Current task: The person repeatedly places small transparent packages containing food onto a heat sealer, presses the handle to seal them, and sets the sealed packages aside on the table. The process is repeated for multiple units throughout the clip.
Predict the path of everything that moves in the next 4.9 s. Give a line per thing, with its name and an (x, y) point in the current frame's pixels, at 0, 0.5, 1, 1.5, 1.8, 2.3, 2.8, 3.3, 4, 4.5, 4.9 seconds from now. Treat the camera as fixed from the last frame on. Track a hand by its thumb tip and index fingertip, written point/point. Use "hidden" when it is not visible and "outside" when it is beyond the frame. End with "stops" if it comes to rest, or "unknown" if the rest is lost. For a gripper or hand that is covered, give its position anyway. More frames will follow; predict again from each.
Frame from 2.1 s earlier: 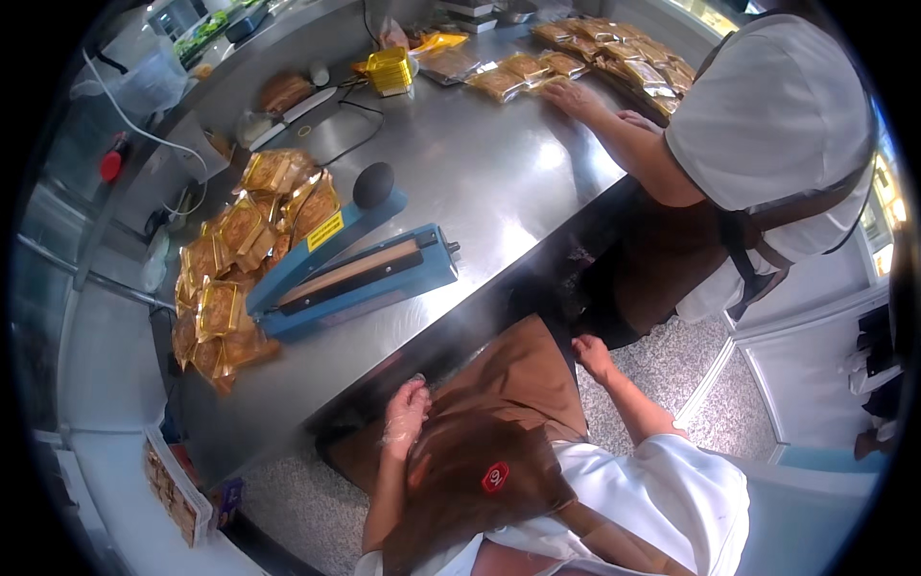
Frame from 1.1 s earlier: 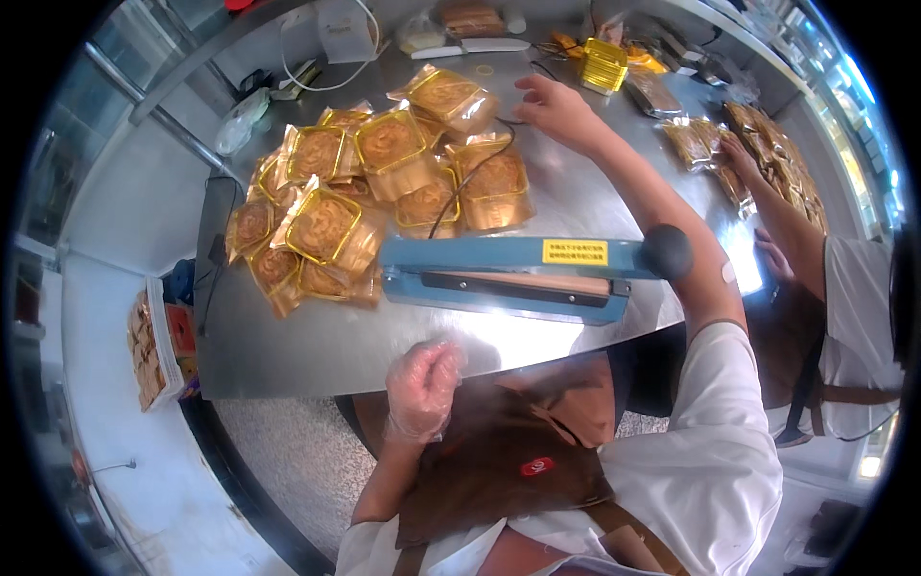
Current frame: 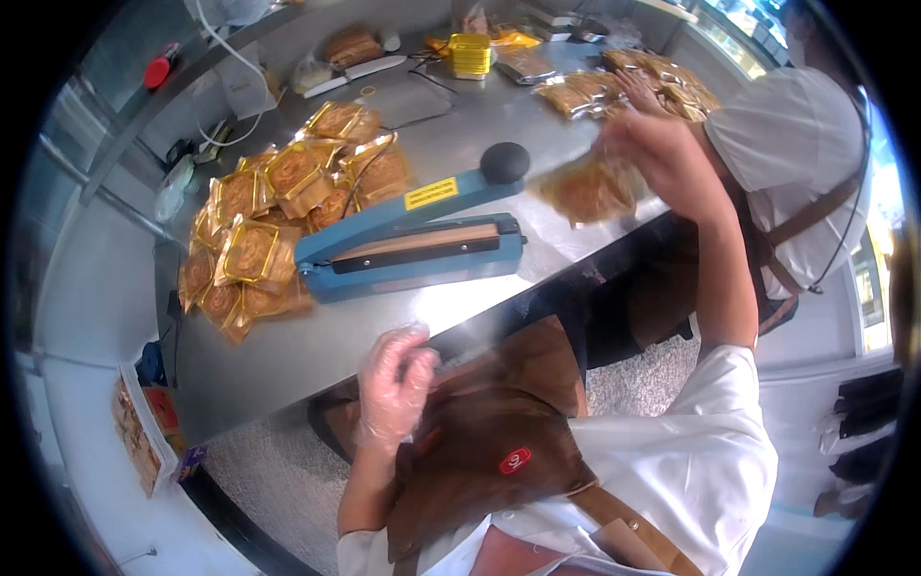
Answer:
blue heat sealer with lever handle: (414, 206) (414, 206) (414, 206) (414, 206) (414, 206) (414, 206) (414, 206) (414, 206) (421, 204) (418, 225) (420, 221)
mooncake in clear gold packet: (590, 190) (529, 392) (480, 370) (485, 371) (494, 351) (446, 289) (456, 266) (455, 281) (448, 274) stops
left hand: (428, 355)/(423, 339) (516, 403)/(511, 366) (472, 377)/(461, 347) (479, 381)/(468, 348) (483, 375)/(456, 332) (438, 312)/(431, 281) (434, 293)/(416, 261) (440, 299)/(421, 264) (441, 295)/(423, 263) (441, 298)/(430, 268) (440, 298)/(429, 271)
right hand: (616, 147)/(609, 137) (514, 374)/(503, 367) (523, 340)/(508, 332) (495, 342)/(487, 344) (507, 315)/(501, 320) (491, 300)/(492, 256) (460, 280)/(454, 242) (465, 280)/(456, 238) (522, 185)/(501, 151) (524, 210)/(514, 189) (522, 212)/(515, 191)

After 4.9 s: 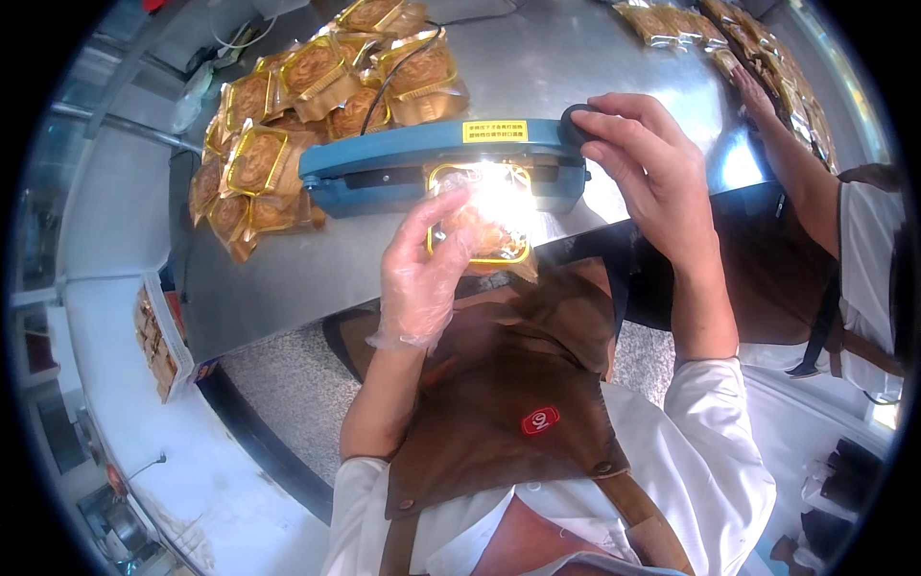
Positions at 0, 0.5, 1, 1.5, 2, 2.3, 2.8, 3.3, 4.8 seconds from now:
blue heat sealer with lever handle: (450, 141) (462, 149) (442, 112) stops
mooncake in clear gold packet: (479, 212) (484, 217) (508, 245) (638, 174) (702, 69) stops
mooncake in clear gold packet: (423, 75) (423, 75) (423, 75) (423, 75) (423, 75) (423, 75) (412, 72) (514, 63) (618, 419)
left hand: (471, 234)/(462, 197) (461, 239)/(453, 204) (475, 258)/(468, 226) (556, 300)/(532, 228) (514, 304)/(505, 258) (443, 254)/(439, 231) (452, 263)/(450, 245) (445, 253)/(444, 235) (588, 345)/(582, 285)
right hand: (590, 149)/(585, 119) (588, 160)/(584, 134) (614, 213)/(614, 172) (636, 178)/(625, 181) (653, 135)/(649, 123) (542, 63)/(540, 65) (478, 73)/(481, 76) (563, 58)/(562, 50) (616, 290)/(611, 271)

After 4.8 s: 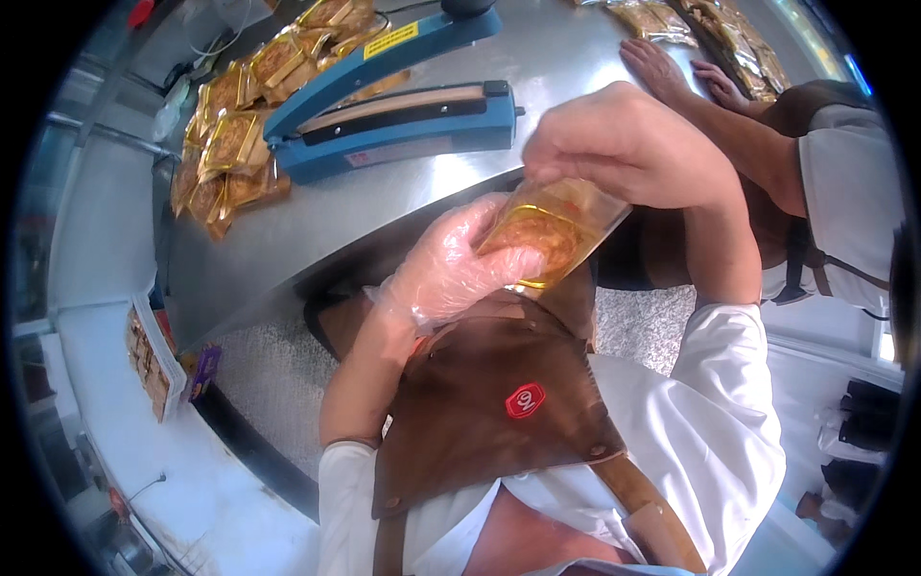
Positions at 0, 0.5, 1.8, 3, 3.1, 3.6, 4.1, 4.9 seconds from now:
mooncake in clear gold packet: (547, 235) (532, 199) (616, 107) (501, 190) (489, 169) (417, 137) stops
left hand: (541, 250)/(532, 205) (499, 198)/(508, 187) (569, 90)/(571, 93) (454, 176)/(446, 149) (459, 195)/(436, 154) (428, 180)/(428, 148) (426, 169)/(411, 130) (415, 171)/(409, 140)
right hand: (550, 175)/(543, 161) (602, 162)/(567, 156) (616, 86)/(594, 83) (524, 166)/(515, 159) (512, 147)/(499, 145) (457, 161)/(458, 101) (441, 142)/(443, 97) (500, 52)/(483, 22)

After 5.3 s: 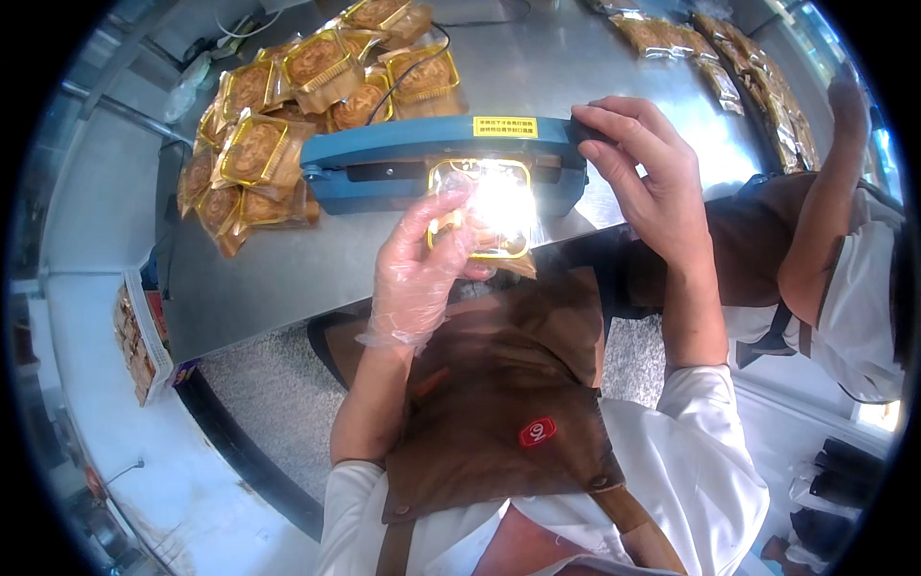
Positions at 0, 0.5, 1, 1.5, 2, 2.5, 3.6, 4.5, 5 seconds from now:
blue heat sealer with lever handle: (453, 137) (457, 142) (461, 105) stops
mooncake in clear gold packet: (481, 210) (482, 213) (488, 216) (655, 196) (690, 83) stops
mooncake in clear gold packet: (423, 79) (423, 79) (423, 79) (423, 79) (423, 79) (420, 70) (673, 369) (522, 296) (487, 235)
left hand: (471, 234)/(464, 193) (467, 241)/(460, 200) (474, 246)/(473, 207) (589, 300)/(577, 222) (511, 280)/(502, 238) (518, 275)/(515, 244) (578, 329)/(566, 252) (506, 284)/(500, 253) (479, 241)/(471, 192)
right hand: (591, 147)/(585, 115) (589, 159)/(584, 128) (643, 163)/(658, 107) (665, 211)/(649, 218) (637, 118)/(631, 113) (463, 101)/(473, 93) (657, 269)/(654, 263) (575, 240)/(555, 226) (525, 183)/(524, 192)

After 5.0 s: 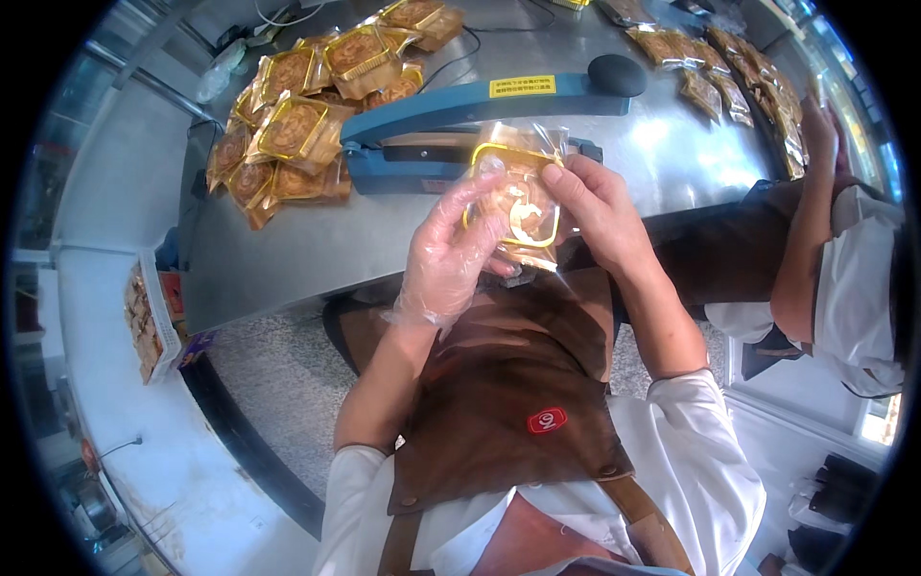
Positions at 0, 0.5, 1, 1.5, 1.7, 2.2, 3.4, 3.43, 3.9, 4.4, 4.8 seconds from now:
blue heat sealer with lever handle: (492, 98) (492, 98) (492, 98) (488, 113) (486, 120) (483, 125) (493, 96) stops
mooncake in clear gold packet: (517, 199) (524, 190) (504, 183) (509, 184) (512, 186) (508, 185) (626, 232) (634, 223) (662, 128) (622, 43) (622, 43)
left hand: (502, 222)/(496, 178) (519, 224)/(506, 170) (500, 209)/(479, 156) (502, 202)/(489, 160) (500, 205)/(494, 167) (498, 209)/(489, 172) (579, 270)/(560, 203) (585, 270)/(557, 195) (560, 271)/(537, 205) (528, 256)/(519, 212) (523, 249)/(526, 229)
right hand: (546, 172)/(543, 183) (538, 195)/(542, 147) (587, 182)/(594, 138) (609, 123)/(601, 91) (606, 135)/(599, 105) (605, 141)/(598, 115) (624, 237)/(608, 245) (633, 231)/(617, 241) (659, 130)/(651, 145) (629, 72)/(623, 79) (513, 27)/(520, 37)

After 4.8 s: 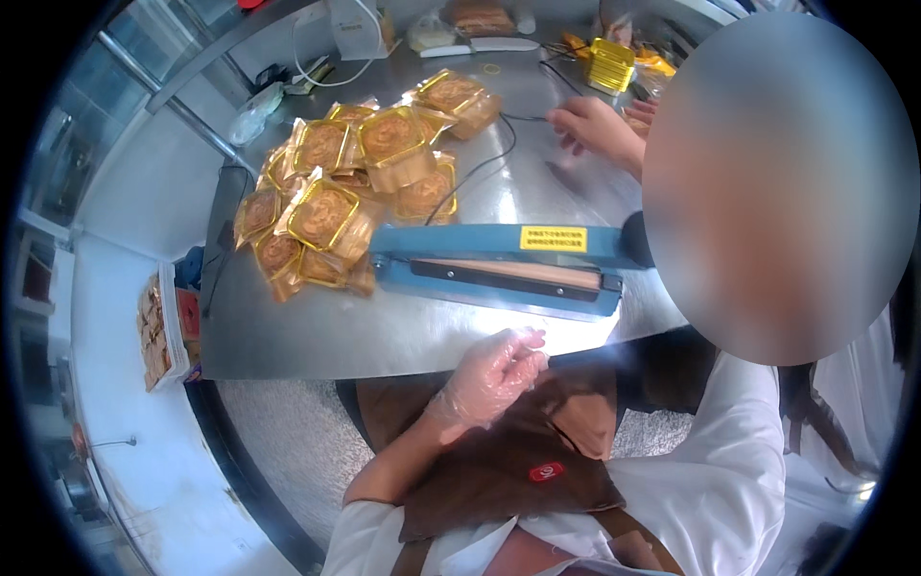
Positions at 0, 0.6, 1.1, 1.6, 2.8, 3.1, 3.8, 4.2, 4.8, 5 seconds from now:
mooncake in clear gold packet: (455, 98) (519, 64) (689, 384) (559, 434) (531, 326) stops
left hand: (534, 361)/(540, 340) (534, 355)/(539, 340) (552, 374)/(544, 319) (545, 423)/(548, 379) (514, 319)/(514, 280) (514, 321)/(514, 281) (515, 323)/(513, 290) (513, 328)/(509, 292) stops
right hand: (548, 118)/(553, 126) (546, 39)/(547, 33) (723, 286)/(721, 276) (615, 357)/(608, 326) (565, 319)/(572, 274) (667, 263)/(675, 225) (629, 271)/(626, 247) (624, 278)/(623, 254) stops

